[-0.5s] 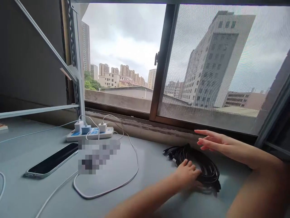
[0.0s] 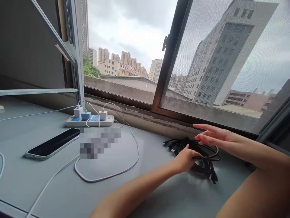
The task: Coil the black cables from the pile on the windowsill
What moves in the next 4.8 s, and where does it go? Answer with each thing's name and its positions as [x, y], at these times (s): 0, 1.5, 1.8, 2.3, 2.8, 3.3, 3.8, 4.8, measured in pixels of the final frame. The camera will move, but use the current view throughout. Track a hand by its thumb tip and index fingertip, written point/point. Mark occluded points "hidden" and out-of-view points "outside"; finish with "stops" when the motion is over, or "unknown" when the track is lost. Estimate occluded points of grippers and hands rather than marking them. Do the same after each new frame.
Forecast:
black HDMI cable: [199, 151] [141, 92] [159, 115] [164, 116] [164, 111] [172, 117] [169, 120] [158, 112]
left hand: [199, 160]/[205, 161] [154, 82]/[160, 91] [169, 86]/[168, 101] [149, 84]/[151, 95] [137, 78]/[142, 90] [144, 84]/[151, 97] [160, 90]/[162, 106] [167, 103]/[166, 104]
right hand: [202, 137]/[192, 126] [157, 108]/[150, 122] [165, 102]/[156, 106] [193, 97]/[189, 96] [221, 92]/[208, 93] [211, 99]/[200, 108] [191, 106]/[191, 124] [164, 109]/[170, 125]

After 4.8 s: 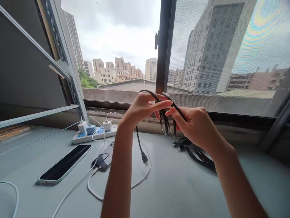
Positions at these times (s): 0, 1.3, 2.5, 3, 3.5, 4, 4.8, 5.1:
black HDMI cable: [165, 115] [171, 108] [199, 100] [179, 114] [194, 119] [198, 113] [183, 110] [185, 104]
left hand: [172, 104]/[171, 105] [155, 72]/[168, 88] [179, 96]/[179, 101] [166, 96]/[164, 108] [176, 95]/[176, 107] [202, 128]/[200, 150] [184, 111]/[191, 117] [158, 102]/[167, 109]
right hand: [171, 111]/[181, 127] [190, 99]/[188, 116] [221, 88]/[211, 94] [181, 107]/[181, 99] [196, 102]/[188, 88] [202, 99]/[191, 93] [181, 107]/[183, 93] [216, 100]/[223, 78]

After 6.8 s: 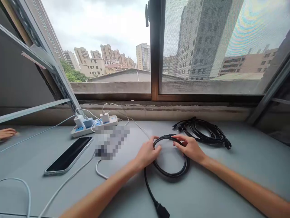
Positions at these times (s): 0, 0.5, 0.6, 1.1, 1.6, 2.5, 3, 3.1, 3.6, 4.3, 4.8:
black HDMI cable: [170, 157] [169, 163] [169, 162] [170, 161] [171, 163] [171, 157] [172, 161] [170, 162] [162, 154] [169, 142] [166, 139]
left hand: [160, 146]/[160, 140] [161, 145]/[165, 138] [159, 145]/[165, 138] [157, 146]/[164, 140] [158, 147]/[164, 141] [158, 145]/[162, 140] [159, 146]/[165, 141] [158, 147]/[165, 142] [153, 143]/[157, 139] [162, 140]/[157, 137] [159, 138]/[150, 132]
right hand: [174, 142]/[171, 138] [172, 144]/[173, 137] [173, 144]/[173, 137] [175, 145]/[178, 150] [175, 147]/[181, 155] [174, 143]/[177, 152] [177, 144]/[180, 153] [176, 152]/[172, 147] [175, 144]/[171, 137] [179, 137]/[178, 137] [176, 140]/[178, 133]

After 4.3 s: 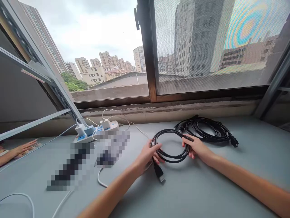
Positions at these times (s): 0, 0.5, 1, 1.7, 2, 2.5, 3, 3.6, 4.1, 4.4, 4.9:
black HDMI cable: [169, 146] [167, 142] [165, 138] [156, 130] stops
left hand: [163, 144]/[158, 140] [160, 142]/[151, 136] [164, 151]/[167, 150] [163, 149]/[165, 147] [158, 145]/[159, 142] [166, 153]/[167, 150] [160, 147]/[156, 137] [169, 159]/[174, 145] [176, 173]/[183, 171] [175, 175]/[179, 175] [176, 183]/[177, 182]
right hand: [181, 138]/[180, 138] [178, 142]/[180, 134] [177, 145]/[180, 132] [183, 142]/[180, 134] [183, 144]/[180, 138] [183, 146]/[177, 146] [178, 159]/[173, 162] [177, 159]/[172, 161] [181, 147]/[177, 149] [189, 133]/[185, 132] [194, 130]/[194, 124]

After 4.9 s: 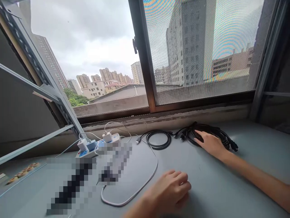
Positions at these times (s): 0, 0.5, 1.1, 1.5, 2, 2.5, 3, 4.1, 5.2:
black HDMI cable: hidden hidden hidden hidden [210, 134] [209, 133] [209, 133] [208, 126] [185, 162]
left hand: [184, 195]/[185, 194] [182, 190]/[185, 190] [181, 189]/[183, 190] [180, 188]/[183, 189] [181, 189]/[183, 190] [180, 188]/[183, 189] [180, 187]/[183, 189] [179, 185]/[184, 186] [166, 158]/[170, 156]
right hand: [196, 137]/[196, 131] [195, 135]/[197, 140] [195, 137]/[198, 140] [196, 135]/[199, 142] [196, 135]/[195, 130] [198, 129]/[199, 131] [203, 127]/[202, 129] [216, 115]/[222, 113] [183, 148]/[182, 144]

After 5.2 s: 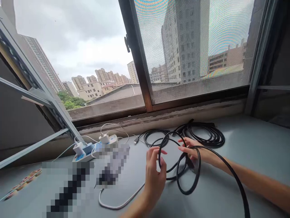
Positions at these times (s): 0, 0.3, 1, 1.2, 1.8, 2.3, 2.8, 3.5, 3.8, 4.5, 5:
black HDMI cable: [182, 160] [181, 155] [183, 158] [180, 157] [179, 151] [176, 152] [172, 137] [171, 136] [172, 140] [174, 153] [168, 144]
left hand: [162, 158]/[167, 156] [156, 154]/[159, 151] [165, 159]/[167, 152] [162, 157]/[165, 152] [162, 150]/[161, 153] [153, 159]/[161, 155] [125, 152]/[133, 152] [130, 143]/[130, 140] [141, 144]/[144, 135] [151, 145]/[151, 145] [150, 146]/[150, 146]
right hand: [180, 147]/[179, 143] [185, 139]/[184, 137] [189, 136]/[184, 131] [186, 137]/[183, 135] [190, 137]/[186, 131] [191, 132]/[189, 128] [205, 116]/[202, 114] [211, 111]/[209, 110] [204, 117]/[202, 115] [192, 148]/[181, 145] [190, 141]/[183, 134]

